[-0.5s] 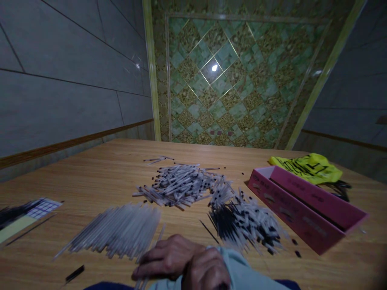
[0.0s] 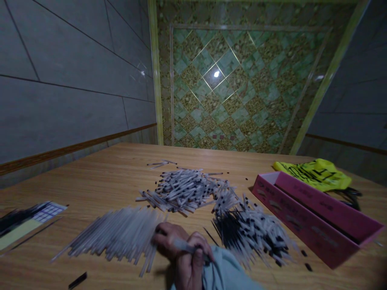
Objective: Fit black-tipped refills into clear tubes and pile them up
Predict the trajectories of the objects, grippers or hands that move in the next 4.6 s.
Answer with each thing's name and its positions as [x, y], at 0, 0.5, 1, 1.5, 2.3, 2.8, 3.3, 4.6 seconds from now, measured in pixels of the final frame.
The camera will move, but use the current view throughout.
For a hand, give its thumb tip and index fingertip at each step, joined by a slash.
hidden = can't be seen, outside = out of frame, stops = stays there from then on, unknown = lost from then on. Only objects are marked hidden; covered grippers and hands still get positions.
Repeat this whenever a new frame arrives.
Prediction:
clear pen tube: [191, 250] [190, 237] [189, 228] [201, 222] [193, 224] [189, 227] stops

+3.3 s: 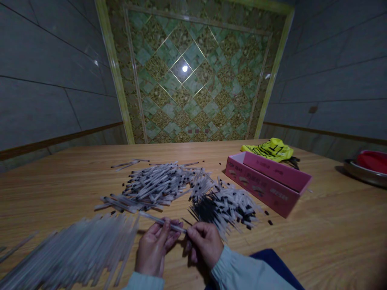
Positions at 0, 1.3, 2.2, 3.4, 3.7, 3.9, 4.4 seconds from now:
clear pen tube: [163, 222] [162, 223] [163, 223] [159, 224] [161, 225] [142, 222] [153, 220]
left hand: [174, 220]/[173, 221] [173, 221]/[173, 220] [173, 222]/[172, 221] [171, 221]/[168, 222] [169, 220]/[167, 223] [147, 217]/[147, 215] [157, 217]/[155, 214]
right hand: [187, 226]/[188, 240] [185, 230]/[187, 238] [191, 239]/[184, 238] [216, 205]/[215, 200] [189, 234]/[190, 237] [192, 243]/[193, 243] [206, 230]/[208, 233]

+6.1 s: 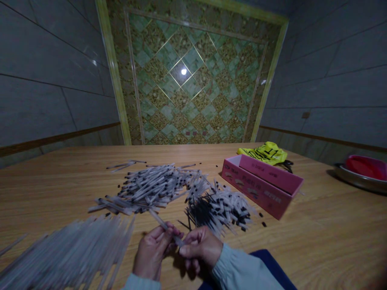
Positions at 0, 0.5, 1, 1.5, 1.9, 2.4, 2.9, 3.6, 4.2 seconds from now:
left hand: [176, 228]/[173, 227] [174, 225]/[172, 226] [172, 229]/[171, 227] stops
right hand: [178, 251]/[182, 254] [179, 245]/[183, 251] [186, 246]/[184, 258] [178, 246]/[183, 252] [186, 232]/[184, 259] [177, 252]/[188, 262] [181, 238]/[178, 260] [183, 237]/[181, 264] [177, 243]/[183, 259]

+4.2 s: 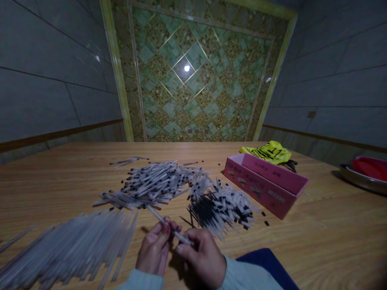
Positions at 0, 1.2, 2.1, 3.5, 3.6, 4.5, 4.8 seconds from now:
clear pen tube: [168, 226] [167, 225] [142, 215] hidden hidden hidden hidden
clear pen with black tip: hidden hidden hidden [229, 195] [228, 194] [187, 215] [171, 225]
left hand: [173, 224]/[172, 222] [173, 224]/[172, 222] [149, 212]/[146, 205] [158, 218]/[163, 210] [159, 218]/[165, 209] [177, 227]/[180, 227] [172, 220]/[173, 212]
right hand: [180, 239]/[185, 254] [184, 239]/[182, 260] [187, 224]/[191, 236] [224, 196]/[226, 193] [224, 195]/[225, 191] [191, 222]/[185, 224] [188, 227]/[180, 244]

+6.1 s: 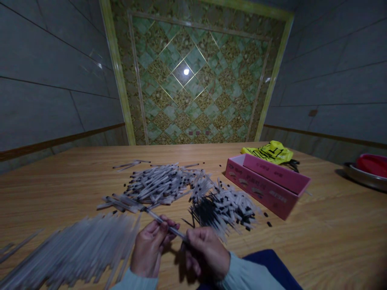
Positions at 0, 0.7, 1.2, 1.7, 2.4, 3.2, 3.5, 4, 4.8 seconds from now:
clear pen with black tip: [167, 226] [170, 227] [169, 231] [152, 247] [150, 241] [150, 244] [148, 231] [159, 248] [158, 252]
left hand: [171, 223]/[168, 221] [174, 223]/[171, 221] [166, 220]/[166, 218] [144, 218]/[144, 239] [143, 223]/[144, 232] [145, 217]/[151, 225] [171, 220]/[164, 222] [171, 242]/[177, 228] [165, 246]/[175, 235]
right hand: [185, 231]/[185, 253] [185, 247]/[191, 257] [183, 241]/[181, 258] [174, 264]/[177, 280] [184, 246]/[184, 246] [199, 224]/[197, 221] [226, 199]/[225, 194] [180, 237]/[185, 252] [185, 245]/[184, 244]

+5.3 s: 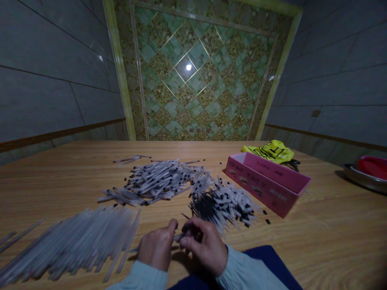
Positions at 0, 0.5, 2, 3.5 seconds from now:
clear pen with black tip: [158, 243] [159, 245] [167, 235] [130, 210]
left hand: [165, 239]/[174, 230] [165, 239]/[175, 230] [177, 234]/[188, 221] [134, 213]/[132, 209]
right hand: [184, 241]/[184, 234] [185, 237]/[184, 240] [184, 230]/[189, 241] [203, 221]/[207, 228]

